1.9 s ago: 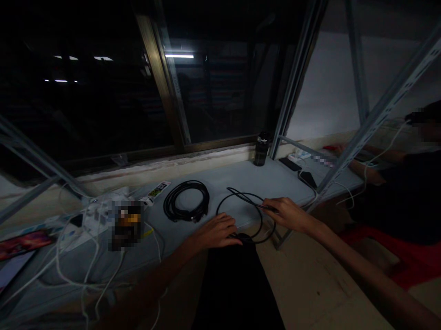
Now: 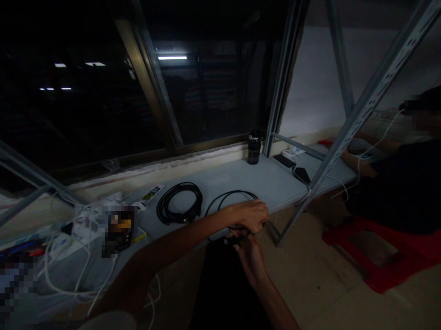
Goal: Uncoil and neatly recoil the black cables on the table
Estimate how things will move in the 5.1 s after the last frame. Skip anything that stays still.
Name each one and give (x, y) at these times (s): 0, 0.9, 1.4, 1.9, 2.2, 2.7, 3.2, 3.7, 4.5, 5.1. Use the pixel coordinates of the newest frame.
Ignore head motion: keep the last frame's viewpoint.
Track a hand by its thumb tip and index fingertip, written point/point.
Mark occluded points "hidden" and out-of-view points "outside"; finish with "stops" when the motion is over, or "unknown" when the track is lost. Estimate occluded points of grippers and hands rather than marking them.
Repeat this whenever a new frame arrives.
black cable: (233, 213) (229, 223) (226, 228) (235, 225) (236, 230) (209, 218) (195, 206) (179, 202) stops
right hand: (244, 229)/(239, 228) (225, 239)/(223, 238) (246, 236)/(246, 235) (239, 229)/(237, 228) (236, 205)/(236, 202) (223, 222)/(221, 211) (214, 212)/(211, 195) (201, 204)/(191, 191) (226, 183)/(230, 185) (227, 182)/(230, 185)

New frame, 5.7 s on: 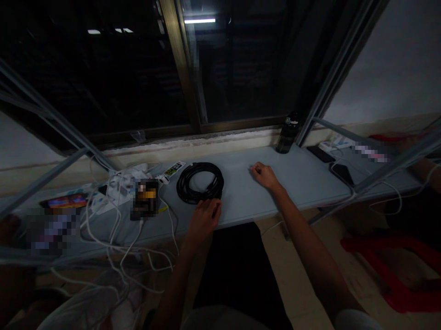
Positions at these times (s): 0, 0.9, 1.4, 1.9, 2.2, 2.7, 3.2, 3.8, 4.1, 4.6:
left hand: (219, 207)/(221, 208) (214, 199)/(208, 189) (211, 198)/(208, 190) (202, 197)/(201, 193) (194, 196)/(193, 196) (196, 167)/(186, 163) (199, 164)/(193, 163) (200, 162)/(194, 159) (201, 163)/(195, 162) (198, 160)/(198, 160)

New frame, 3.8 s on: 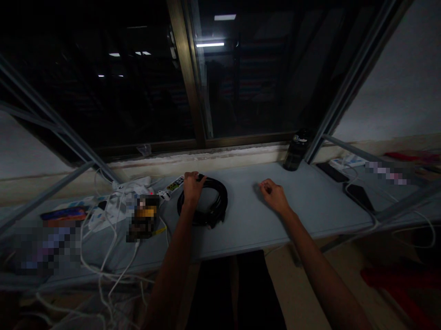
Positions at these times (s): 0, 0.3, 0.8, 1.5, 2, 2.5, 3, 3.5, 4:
left hand: (205, 177)/(199, 174) (205, 179)/(199, 178) (202, 176)/(203, 176) (201, 180)/(205, 176) (201, 202)/(199, 203) (202, 214)/(200, 216) (201, 217)/(199, 217) (203, 216)/(200, 217) (201, 190)/(202, 189)
right hand: (260, 185)/(262, 188) (260, 185)/(262, 188) (263, 183)/(265, 185) (268, 186)/(266, 185) (269, 187)/(266, 185) (266, 187)/(265, 186) (263, 185)/(264, 186) (263, 186)/(263, 186) (265, 189)/(263, 187)

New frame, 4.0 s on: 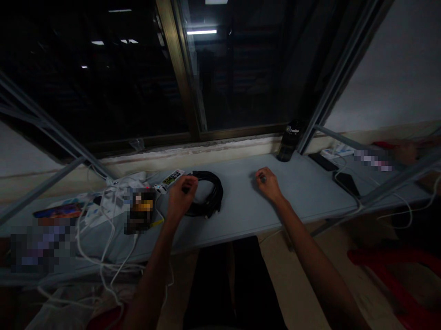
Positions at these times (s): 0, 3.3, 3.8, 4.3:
black cable: (200, 192) hidden (302, 185) (287, 221)

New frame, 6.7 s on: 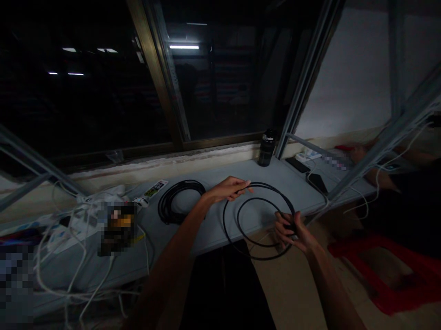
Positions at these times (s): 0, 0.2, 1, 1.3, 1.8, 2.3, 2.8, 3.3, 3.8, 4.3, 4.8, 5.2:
black cable: (259, 220) (261, 221) (265, 209) (271, 207) (260, 215) (254, 233) (263, 225) (278, 179) (257, 187) (258, 186) (259, 182) (259, 182)
left hand: (252, 184)/(252, 193) (259, 198)/(255, 198) (242, 171)/(242, 182) (213, 158)/(220, 171) (224, 218)/(242, 220) (225, 232)/(245, 243) (247, 228)/(254, 232) unknown
right hand: (300, 211)/(287, 226) (315, 205)/(290, 226) (297, 205)/(297, 224) (311, 205)/(311, 224) (292, 209)/(289, 226) (278, 228)/(281, 245) (288, 229)/(284, 246) (267, 182)/(265, 193) (239, 201)/(245, 194) (269, 202)/(273, 191) (271, 197)/(278, 187) (270, 198)/(276, 204)

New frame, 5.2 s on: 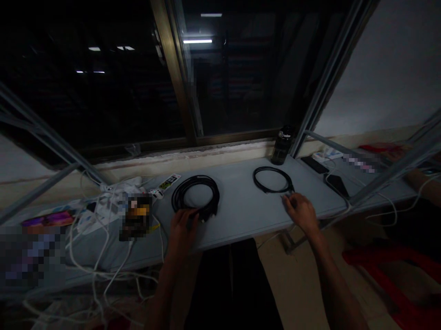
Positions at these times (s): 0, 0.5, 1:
left hand: (197, 215)/(197, 212) (176, 209)/(175, 204) (173, 203)/(174, 198)

